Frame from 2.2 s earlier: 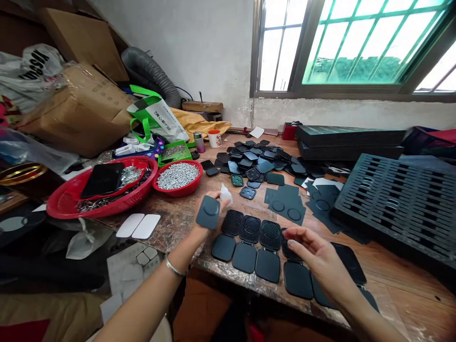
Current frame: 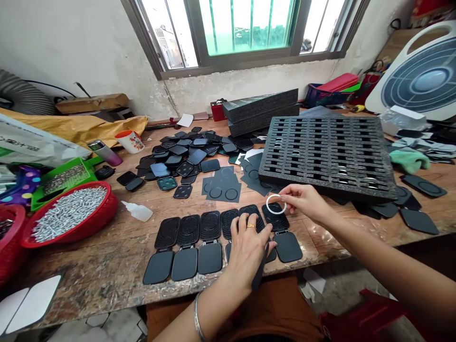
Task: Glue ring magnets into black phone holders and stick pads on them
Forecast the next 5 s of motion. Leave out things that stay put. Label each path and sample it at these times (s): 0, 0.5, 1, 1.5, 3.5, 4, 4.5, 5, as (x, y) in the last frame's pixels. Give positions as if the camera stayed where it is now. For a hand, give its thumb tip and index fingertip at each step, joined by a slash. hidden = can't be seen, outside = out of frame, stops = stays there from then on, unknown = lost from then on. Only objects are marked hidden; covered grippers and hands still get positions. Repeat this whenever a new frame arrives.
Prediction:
silver ring magnet: (276, 203) (273, 211) (275, 215) stops
silver ring magnet: hidden hidden hidden (295, 149) (253, 217) stops
silver ring magnet: hidden hidden hidden hidden hidden hidden (242, 196) (230, 221)
dark adhesive pad with embossed circle: (260, 269) (260, 267) (261, 259) (230, 276) (225, 285) (185, 313) (183, 308) (215, 284)
left hand: (273, 243)/(272, 226) (273, 243)/(273, 227) (272, 243)/(272, 226) (247, 247)/(246, 230) (243, 262)/(237, 237) (209, 285)/(201, 257) (206, 276)/(200, 252) (229, 259)/(226, 242)
right hand: (278, 195)/(280, 198) (275, 204)/(274, 208) (290, 182)/(286, 184) (299, 149)/(299, 151) unknown

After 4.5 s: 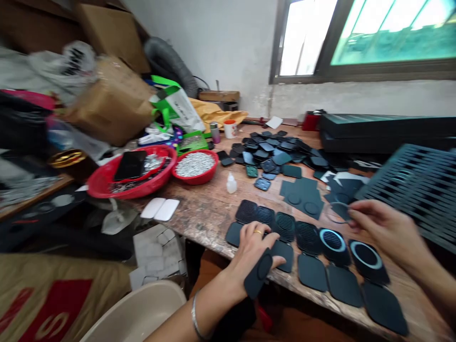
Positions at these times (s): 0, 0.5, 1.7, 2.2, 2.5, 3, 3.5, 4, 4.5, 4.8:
silver ring magnet: (341, 212) (308, 229) stops
silver ring magnet: hidden hidden hidden (318, 205) (287, 218) stops
silver ring magnet: hidden hidden hidden hidden hidden hidden hidden hidden (339, 187) (267, 211)
dark adhesive pad with embossed circle: (259, 274) (285, 275) (268, 265) (260, 271) (263, 272) (264, 273) (245, 263) (246, 265) (249, 269) (250, 269)
left hand: (284, 263)/(282, 238) (305, 263)/(304, 246) (287, 245)/(294, 233) (277, 249)/(283, 237) (280, 253)/(284, 236) (279, 254)/(283, 237) (261, 238)/(266, 226) (262, 243)/(266, 231) (265, 249)/(266, 232) (263, 249)/(265, 231)
right hand: (352, 214)/(354, 213) (317, 223)/(317, 225) (405, 177)/(405, 179) (326, 200)/(326, 199) (293, 211)/(292, 214) (299, 223)/(289, 223) (408, 173)/(400, 175) (396, 176)/(395, 177) (344, 184)/(340, 176) (275, 206)/(270, 207)

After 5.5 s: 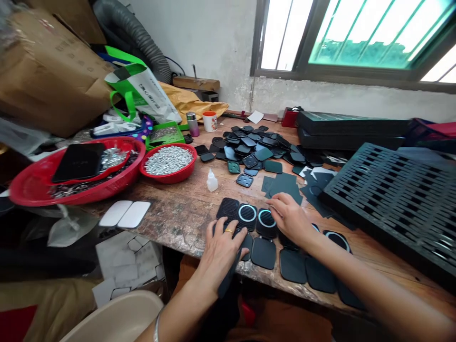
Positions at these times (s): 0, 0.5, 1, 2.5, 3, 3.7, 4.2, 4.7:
dark adhesive pad with embossed circle: (230, 273) (224, 270) (217, 265) (215, 261) (217, 254) (148, 338) (178, 313) (246, 288)
left hand: (244, 247)/(245, 230) (240, 241)/(243, 228) (233, 239)/(240, 225) (230, 239)/(227, 223) (229, 240)/(227, 228) (194, 275)/(197, 259) (221, 263)/(225, 250) (274, 264)/(274, 229)
right hand: (273, 206)/(265, 203) (363, 170)/(362, 170) unknown

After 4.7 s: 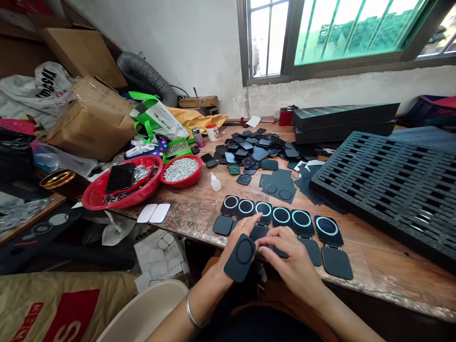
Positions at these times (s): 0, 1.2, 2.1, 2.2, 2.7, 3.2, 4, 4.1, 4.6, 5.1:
black hinged phone holder: (227, 216) (225, 218) (244, 235) stops
dark adhesive pad with embossed circle: (240, 257) (253, 208) (258, 224) stops
left hand: (263, 241)/(262, 214) (224, 223)/(220, 201) (244, 229)/(251, 220) (245, 229)/(253, 220) (245, 229)/(253, 220) (245, 229)/(253, 220) (245, 224)/(250, 218) stops
right hand: (266, 249)/(260, 247) (262, 203)/(264, 211) (266, 214)/(267, 219) (267, 215)/(269, 220) (266, 215)/(270, 221) (264, 216)/(268, 221) (264, 217)/(272, 224) (264, 217)/(271, 224) (264, 217)/(270, 223) (261, 221)/(272, 215)

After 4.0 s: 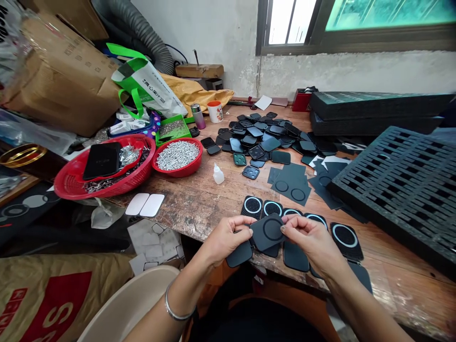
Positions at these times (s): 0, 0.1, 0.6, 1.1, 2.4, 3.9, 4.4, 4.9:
black hinged phone holder: (251, 241) (251, 241) (251, 241) (249, 241) (198, 215) stops
dark adhesive pad with embossed circle: (268, 232) (266, 231) (266, 230) (264, 229) (206, 203) stops
dark adhesive pad with embossed circle: (299, 193) (299, 193) (299, 193) (299, 193) (297, 192) (275, 182) (190, 279) (207, 263)
dark adhesive pad with embossed circle: (281, 185) (281, 185) (281, 185) (281, 185) (281, 184) (225, 228) (237, 225) (256, 231)
pad backing sheet with white patches: hidden hidden hidden hidden (289, 188) (223, 218) (233, 215) (256, 222)
left hand: (256, 233)/(260, 223) (256, 232)/(260, 222) (257, 231)/(259, 222) (255, 231)/(257, 221) (239, 216)/(240, 211) (220, 220)/(218, 211) (228, 219)/(228, 212) (246, 223)/(243, 217)
right hand: (280, 227)/(288, 234) (280, 226)/(287, 234) (279, 224)/(285, 232) (274, 228)/(286, 222) (294, 196)/(300, 186) (285, 175)/(282, 178) (205, 294)/(194, 282) (213, 290)/(201, 276)

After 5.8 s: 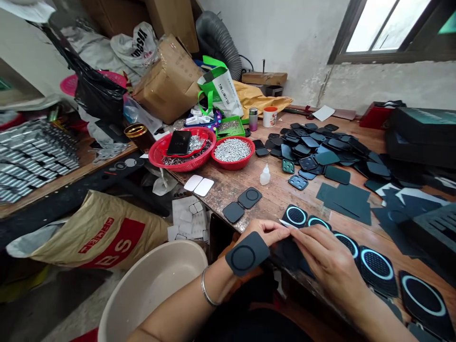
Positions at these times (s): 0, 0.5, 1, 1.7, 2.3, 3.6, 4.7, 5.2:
black hinged phone holder: (291, 224) (291, 224) (291, 224) (291, 224) (291, 228) (295, 248) hidden hidden
dark adhesive pad with embossed circle: (247, 255) (231, 255) (214, 262) hidden hidden (248, 244) hidden hidden
dark adhesive pad with embossed circle: (286, 251) (271, 257) (255, 262) (303, 239) (344, 233) (316, 242) stops
pad backing sheet with white patches: (289, 234) (269, 234) (264, 236) (220, 230) (191, 226) stops
left hand: (292, 231)/(296, 238) (271, 228)/(272, 242) (260, 240)/(257, 249) unknown
right hand: (300, 245)/(287, 232) (280, 252)/(268, 241) (265, 261)/(254, 251) (314, 242)/(324, 230) (363, 237)/(365, 244) (333, 237)/(335, 244) (331, 237)/(334, 245) (331, 239)/(335, 248)

